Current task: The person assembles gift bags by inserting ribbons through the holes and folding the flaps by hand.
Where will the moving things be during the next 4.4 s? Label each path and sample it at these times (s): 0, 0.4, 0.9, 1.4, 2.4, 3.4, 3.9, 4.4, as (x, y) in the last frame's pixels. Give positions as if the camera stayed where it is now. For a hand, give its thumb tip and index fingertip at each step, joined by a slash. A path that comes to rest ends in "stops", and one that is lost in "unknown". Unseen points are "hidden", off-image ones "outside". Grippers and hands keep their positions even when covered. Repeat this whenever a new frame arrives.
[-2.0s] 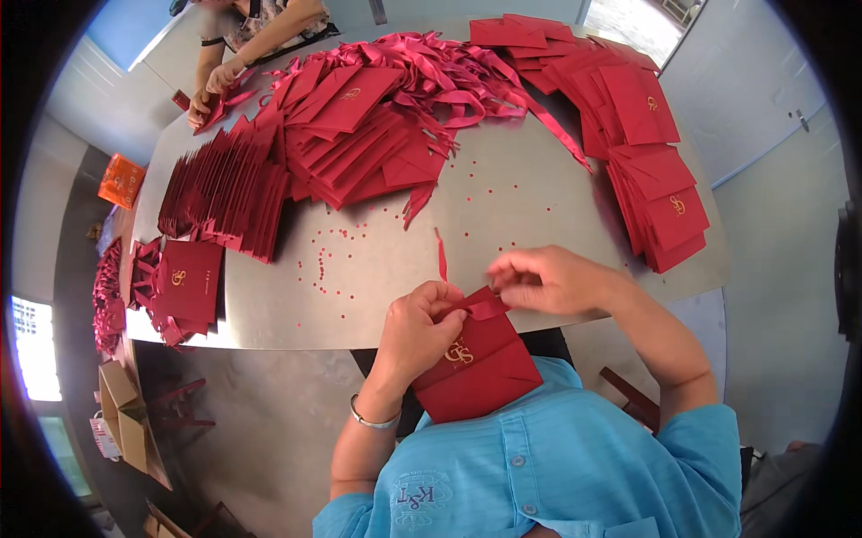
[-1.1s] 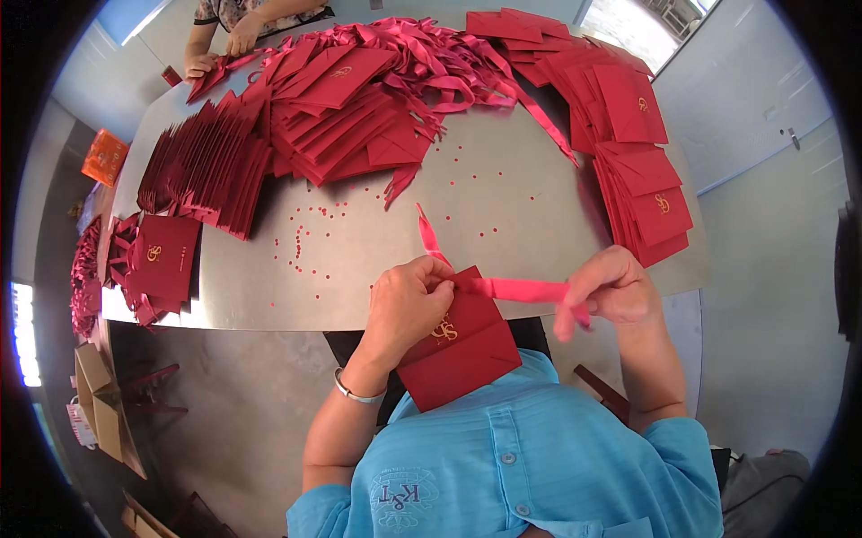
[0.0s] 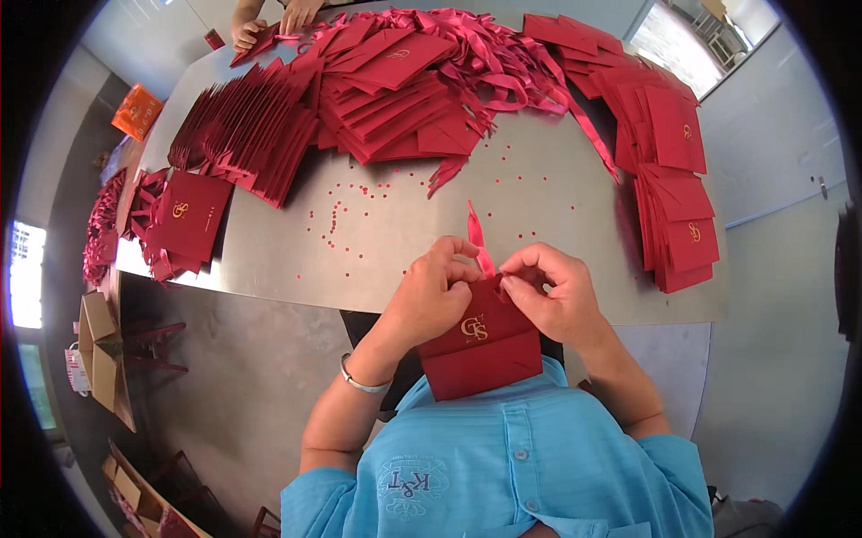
red paper gift bag with gold logo: (480, 339) (481, 340) (465, 342) (470, 337) (476, 345) (469, 347) (467, 345) (456, 351)
pink satin ribbon: (478, 242) (490, 250) (493, 258) (488, 249) (484, 248) (471, 257) (464, 258) (446, 266)
left hand: (455, 286)/(469, 251) (450, 309)/(471, 269) (421, 314)/(433, 298) (424, 310)/(430, 289) (427, 313)/(428, 289) (433, 320)/(433, 310) stops
right hand: (510, 280)/(508, 273) (503, 285)/(501, 275) (498, 293)/(497, 289) (492, 279)/(489, 271) (488, 272)/(486, 266) (484, 280)/(481, 273) (479, 279)/(475, 272) (460, 302)/(444, 302)

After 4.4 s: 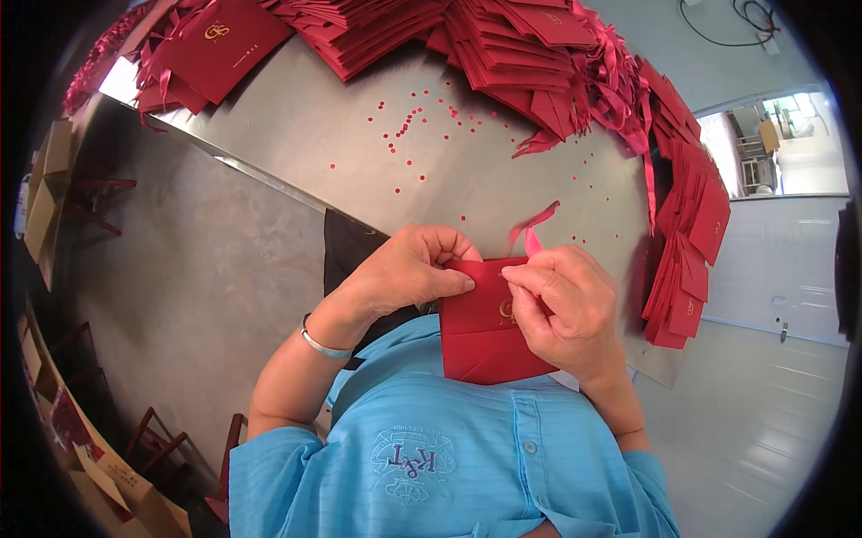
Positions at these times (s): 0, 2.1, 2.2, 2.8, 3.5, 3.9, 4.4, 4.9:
pink satin ribbon: (532, 235) (527, 221) (527, 222) (526, 228) (527, 231) (525, 231) (527, 220) (537, 204)
left hand: (469, 285)/(476, 272) (465, 285)/(469, 250) (466, 285)/(469, 250) (475, 282)/(464, 250) (475, 287)/(465, 246) (471, 288)/(466, 249) (472, 282)/(469, 246) (469, 282)/(470, 242)
right hand: (524, 277)/(520, 271) (503, 267)/(508, 261) (503, 267)/(508, 261) (513, 272)/(511, 266) (508, 283)/(508, 282) (507, 282)/(511, 284) (504, 278)/(508, 276) (525, 259)/(525, 246)

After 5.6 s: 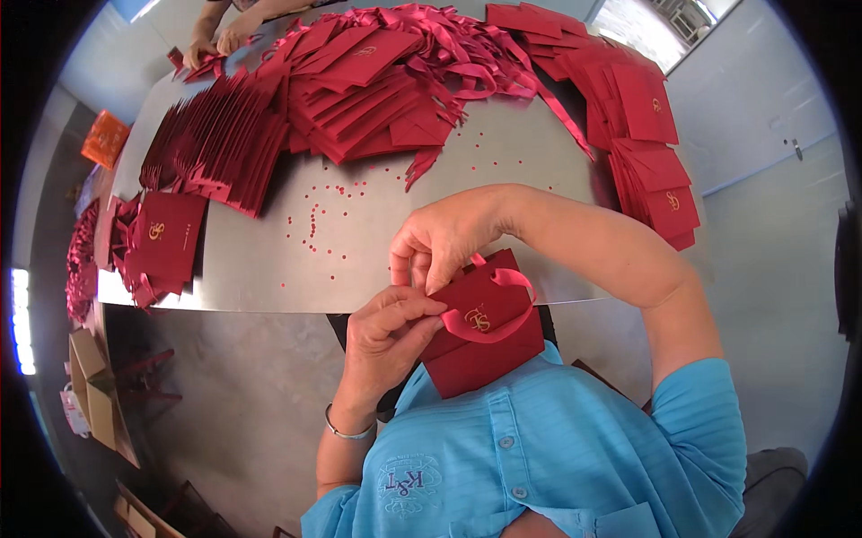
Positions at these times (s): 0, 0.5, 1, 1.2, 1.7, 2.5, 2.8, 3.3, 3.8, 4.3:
red paper gift bag with gold logo: (482, 327) (482, 328) (481, 330) (481, 328) (477, 330) (470, 330) (479, 330) (473, 315) (476, 307) (476, 308)
pink satin ribbon: (493, 331) (487, 333) (469, 317) (474, 311) (482, 323) (445, 292) (457, 286) (448, 272) (455, 261) (467, 230)
left hand: (438, 320)/(441, 304) (437, 332)/(444, 308) (429, 325)/(438, 312) (427, 320)/(425, 313) (427, 320)/(417, 298) (424, 317)/(411, 299) (434, 315)/(422, 306) (441, 312)/(420, 279) (437, 285)/(421, 258) (439, 290)/(410, 237)
right hand: (436, 299)/(407, 293) (434, 305)/(404, 300) (428, 295)/(399, 285) (436, 294)/(401, 275) (429, 292)/(402, 266) (426, 188)/(420, 169) (485, 252)/(494, 254) (469, 232)/(471, 226) (458, 224)/(470, 209) (456, 205)/(474, 186)

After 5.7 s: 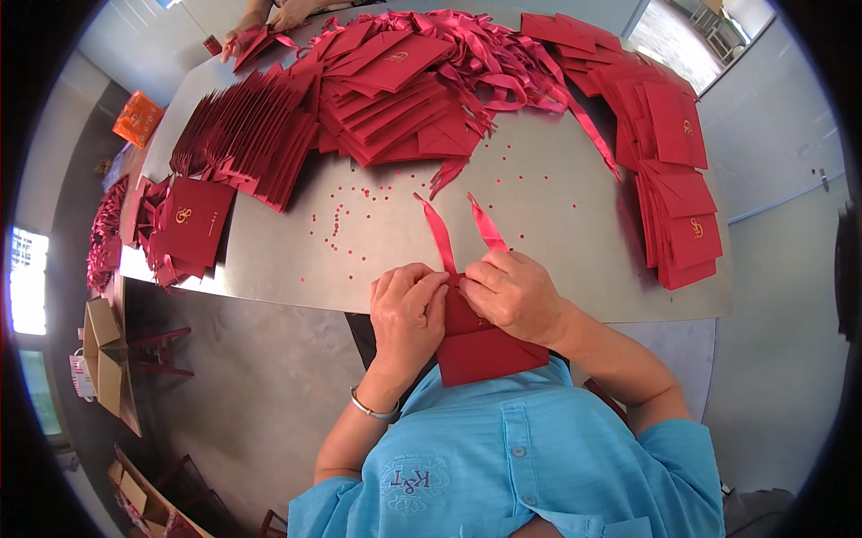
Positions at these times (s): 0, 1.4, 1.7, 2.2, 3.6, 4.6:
red paper gift bag with gold logo: (485, 334) (505, 327) (502, 328) (493, 321) (576, 294) (500, 259)
pink satin ribbon: (488, 231) (496, 233) (504, 226) (481, 280) (562, 244) (451, 190)
left hand: (440, 288)/(443, 276) (497, 277)/(498, 267) (494, 276)/(493, 271) (434, 279)/(427, 256) (480, 306)/(460, 270) (462, 232)/(462, 210)
right hand: (476, 292)/(473, 284) (506, 262)/(519, 262) (503, 243)/(516, 246) (519, 280)/(532, 258) (616, 326)/(616, 304) (482, 334)/(478, 288)

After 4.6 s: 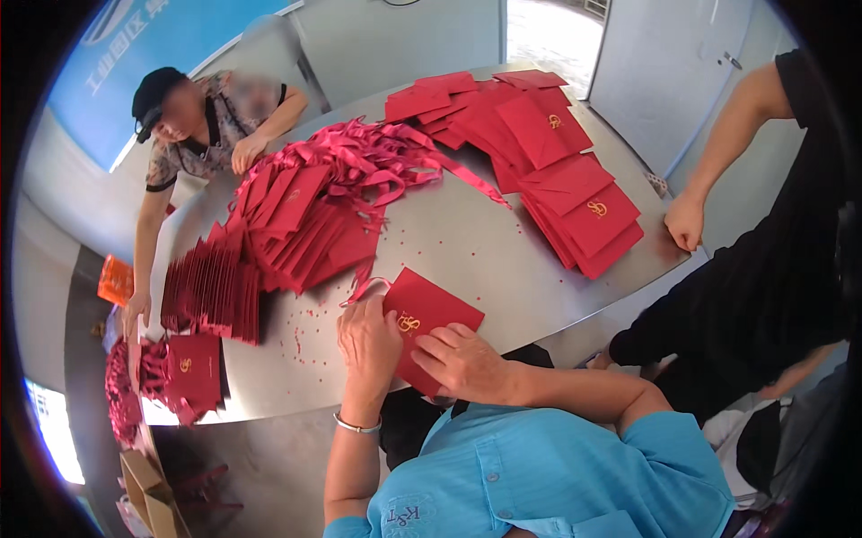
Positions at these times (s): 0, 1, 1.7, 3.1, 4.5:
red paper gift bag with gold logo: (428, 323) (448, 323) (438, 324) (433, 327) (430, 341)
pink satin ribbon: (369, 285) (415, 256) (401, 256) (408, 253) hidden
pink satin ribbon: hidden hidden (406, 164) (447, 224) (439, 269)
left hand: (391, 314)/(384, 297) (433, 282)/(423, 278) (433, 282)/(422, 276) (420, 284)/(423, 280) (416, 306)/(423, 282)
right hand: (440, 388)/(417, 353) (520, 214)/(519, 202) (410, 163)/(415, 162) (448, 228)/(449, 228) (439, 276)/(444, 272)

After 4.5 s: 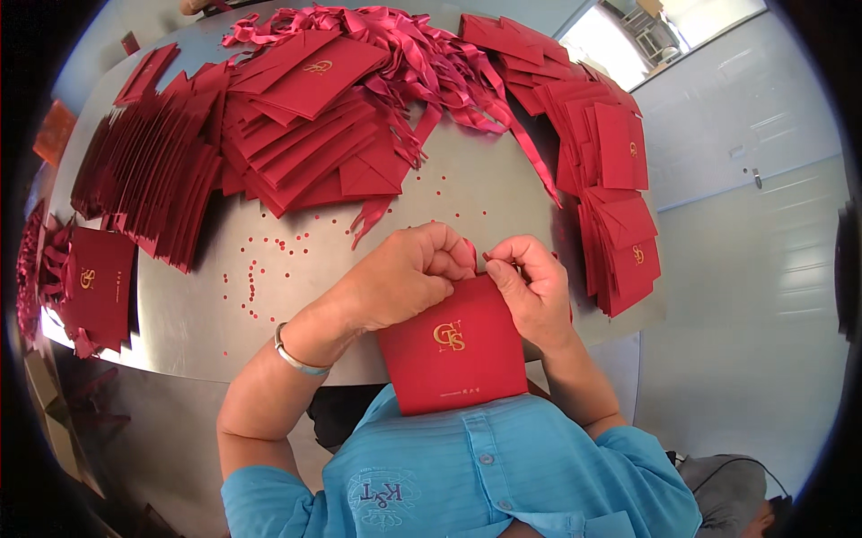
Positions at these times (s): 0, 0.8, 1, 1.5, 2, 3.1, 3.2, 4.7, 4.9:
red paper gift bag with gold logo: (453, 344) (455, 355) (453, 356) (449, 352) (456, 353) (454, 358) (454, 358) (460, 357) (462, 359)
pink satin ribbon: (489, 257) (506, 268) (499, 271) (494, 265) (500, 263) (488, 275) (488, 275) (498, 289) (494, 295)
left hand: (446, 294)/(468, 268) (465, 308)/(474, 273) (461, 319)/(469, 276) (467, 315)/(463, 278) (467, 309)/(475, 279) (458, 326)/(456, 284) (456, 327)/(456, 285) (463, 315)/(477, 281) (467, 321)/(477, 281)
right hand: (488, 266)/(492, 262) (501, 278)/(504, 270) (495, 281)/(499, 274) (491, 273)/(496, 268) (498, 270)/(500, 266) (484, 282)/(490, 278) (483, 283)/(489, 278) (504, 291)/(516, 281) (489, 301)/(506, 289)

